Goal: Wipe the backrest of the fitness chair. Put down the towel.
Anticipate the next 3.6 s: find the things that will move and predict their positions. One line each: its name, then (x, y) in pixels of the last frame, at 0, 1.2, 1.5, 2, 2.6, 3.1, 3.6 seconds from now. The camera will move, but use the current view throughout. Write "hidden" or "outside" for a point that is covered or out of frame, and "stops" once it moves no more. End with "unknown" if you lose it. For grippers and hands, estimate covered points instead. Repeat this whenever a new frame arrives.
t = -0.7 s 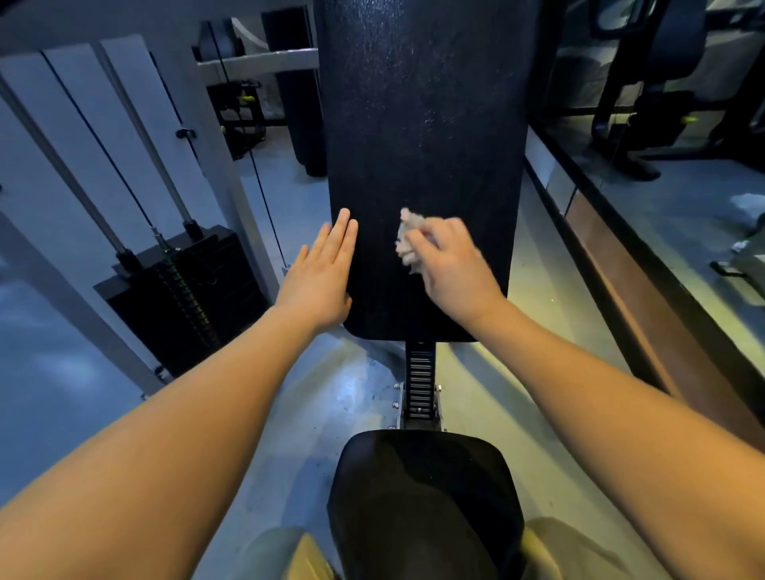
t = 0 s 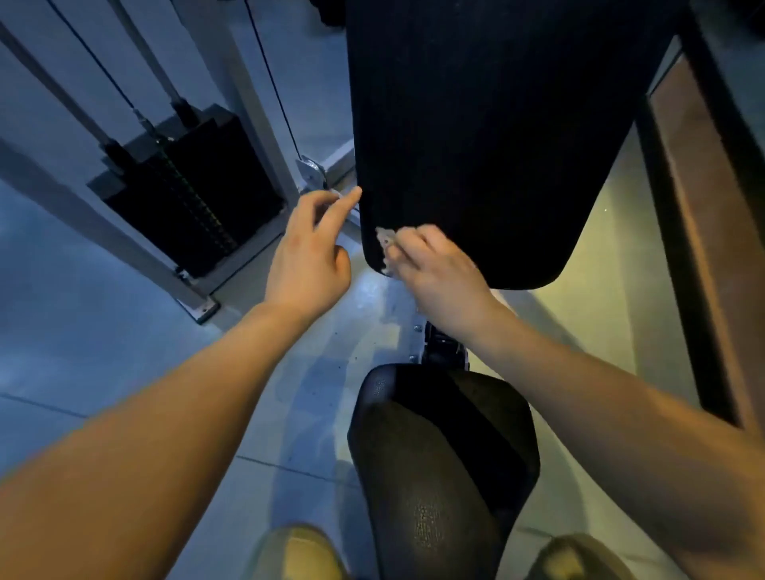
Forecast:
small beige towel: (386, 245) hidden hidden hidden hidden hidden outside

